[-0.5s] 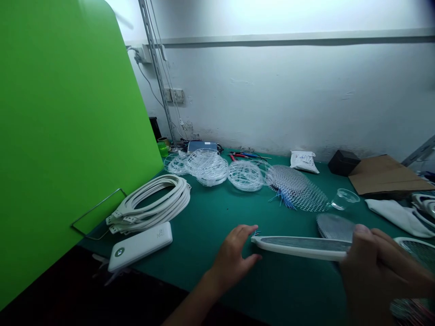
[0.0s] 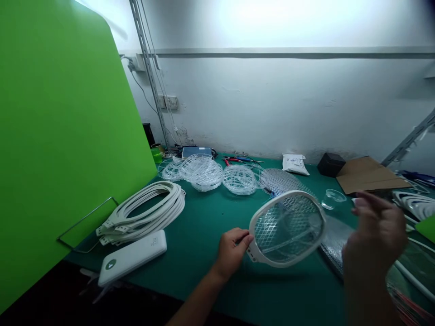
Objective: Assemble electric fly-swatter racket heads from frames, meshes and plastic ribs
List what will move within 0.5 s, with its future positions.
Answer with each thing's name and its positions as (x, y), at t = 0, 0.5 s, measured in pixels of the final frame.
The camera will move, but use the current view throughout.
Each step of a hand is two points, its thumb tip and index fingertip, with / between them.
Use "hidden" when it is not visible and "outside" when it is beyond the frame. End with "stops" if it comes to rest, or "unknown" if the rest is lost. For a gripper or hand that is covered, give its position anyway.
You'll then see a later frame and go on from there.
assembled white racket head: (287, 228) (262, 231)
left hand: (255, 235)/(257, 243) (245, 235)/(248, 250)
right hand: (357, 205)/(363, 198) (270, 250)/(270, 253)

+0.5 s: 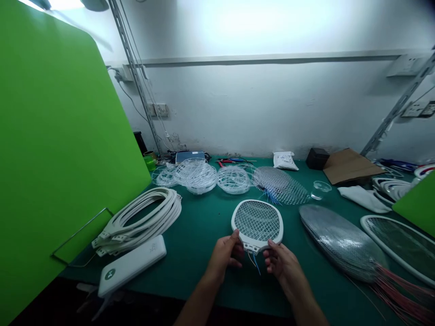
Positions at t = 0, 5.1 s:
assembled white racket head: (257, 224) (433, 238)
right hand: (265, 240)/(266, 243) (267, 216)/(272, 203)

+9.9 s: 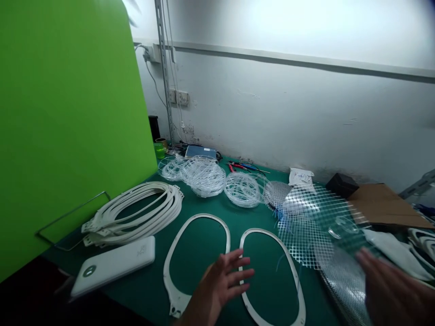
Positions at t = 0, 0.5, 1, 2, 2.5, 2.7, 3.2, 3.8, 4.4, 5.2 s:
oval metal mesh with blue wire: (326, 222) (236, 281) (227, 275) (212, 264) (209, 263) (207, 262) (202, 262) stops
left hand: (225, 253)/(245, 255) (204, 286)/(205, 265) outside/(172, 313) outside/(196, 322) outside/(195, 320) outside/(195, 319) outside/(197, 308) outside/(203, 317) outside/(205, 317) outside/(204, 322)
right hand: (369, 264)/(353, 251) (276, 283)/(272, 268) unknown

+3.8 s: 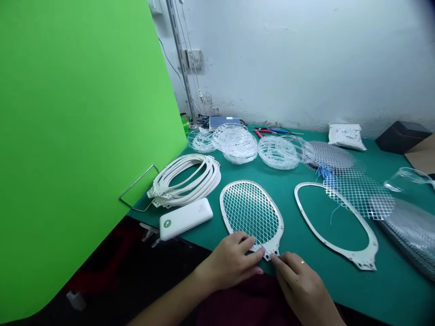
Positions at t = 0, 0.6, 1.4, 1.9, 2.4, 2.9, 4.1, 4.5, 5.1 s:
oval metal mesh with blue wire: (251, 212) (250, 212) (251, 212) (253, 211) (253, 211) (252, 212) (247, 210) (242, 202) (242, 202)
oval metal mesh with blue wire: (358, 193) (358, 193) (358, 193) (358, 193) (358, 193) (358, 193) (358, 193) (358, 193) (407, 160)
left hand: (264, 274)/(266, 251) (261, 268)/(267, 251) (259, 269)/(268, 254) (259, 264)/(269, 257) (260, 262)/(271, 256) (259, 260)/(264, 251) (253, 249)/(263, 252) (241, 235)/(255, 238) (343, 286)/(337, 259)
right hand: (279, 265)/(269, 255) (279, 264)/(267, 269) (282, 268)/(271, 268) (287, 274)/(270, 263) (284, 272)/(270, 264) (285, 281)/(277, 270) (245, 209)/(240, 191) (377, 169)/(393, 178) (427, 176)/(425, 178)

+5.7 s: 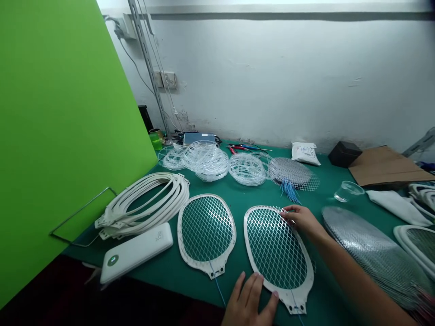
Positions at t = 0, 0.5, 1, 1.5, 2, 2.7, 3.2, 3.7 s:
left hand: (276, 308)/(277, 294) (275, 314)/(277, 295) (277, 312)/(279, 297) (273, 319)/(277, 292) outside/(277, 288) outside/(278, 285) outside/(278, 283) outside/(284, 285)
right hand: (279, 213)/(283, 212) (279, 213)/(283, 211) (276, 213)/(280, 211) (276, 213)/(280, 211) (275, 211)/(278, 211) (264, 228)/(258, 214) (263, 235)/(257, 217) (264, 235)/(258, 216)

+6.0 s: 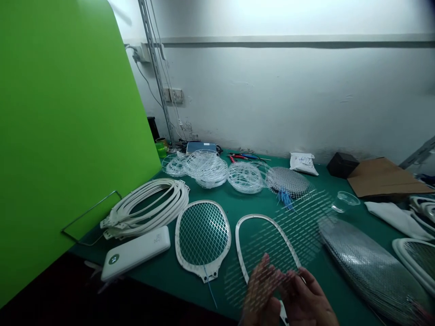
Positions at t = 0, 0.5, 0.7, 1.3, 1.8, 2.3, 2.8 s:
oval metal mesh with blue wire: (282, 254) (274, 257) (275, 258) (266, 257) (267, 255) (264, 253) (264, 251)
right hand: (297, 278)/(294, 269) (292, 243)/(291, 237) (291, 245)/(292, 241) (283, 245)/(287, 242) (287, 248)/(289, 238) (267, 265)/(259, 245) (288, 265)/(283, 255)

